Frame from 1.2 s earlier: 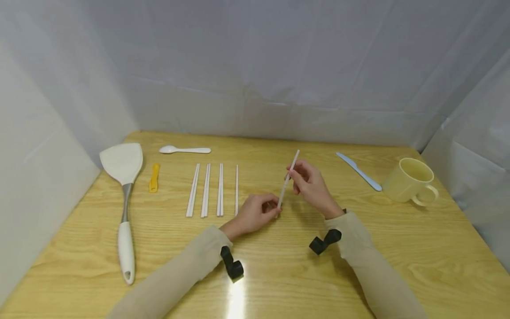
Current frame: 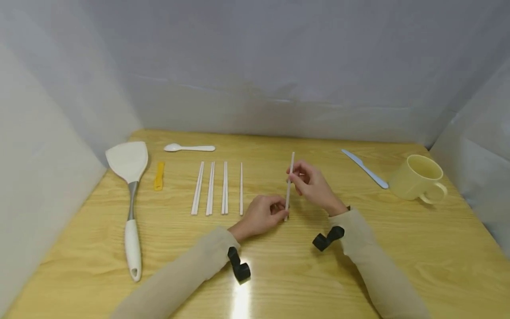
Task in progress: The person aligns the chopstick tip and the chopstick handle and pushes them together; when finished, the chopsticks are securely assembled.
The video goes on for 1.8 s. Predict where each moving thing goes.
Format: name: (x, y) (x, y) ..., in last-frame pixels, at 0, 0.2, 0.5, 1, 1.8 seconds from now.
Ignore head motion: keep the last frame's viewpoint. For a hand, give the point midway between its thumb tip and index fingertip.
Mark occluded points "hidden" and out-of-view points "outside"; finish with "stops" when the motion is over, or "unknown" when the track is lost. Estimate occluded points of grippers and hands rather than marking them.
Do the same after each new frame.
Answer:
white chopstick handle: (288, 201) (287, 201) (287, 201) (287, 210) (256, 207)
white chopstick tip: (292, 167) (291, 167) (293, 167) (288, 172) (257, 173)
left hand: (280, 210) (281, 210) (281, 203) (284, 202) (253, 197)
right hand: (280, 175) (280, 175) (282, 174) (278, 176) (309, 159)

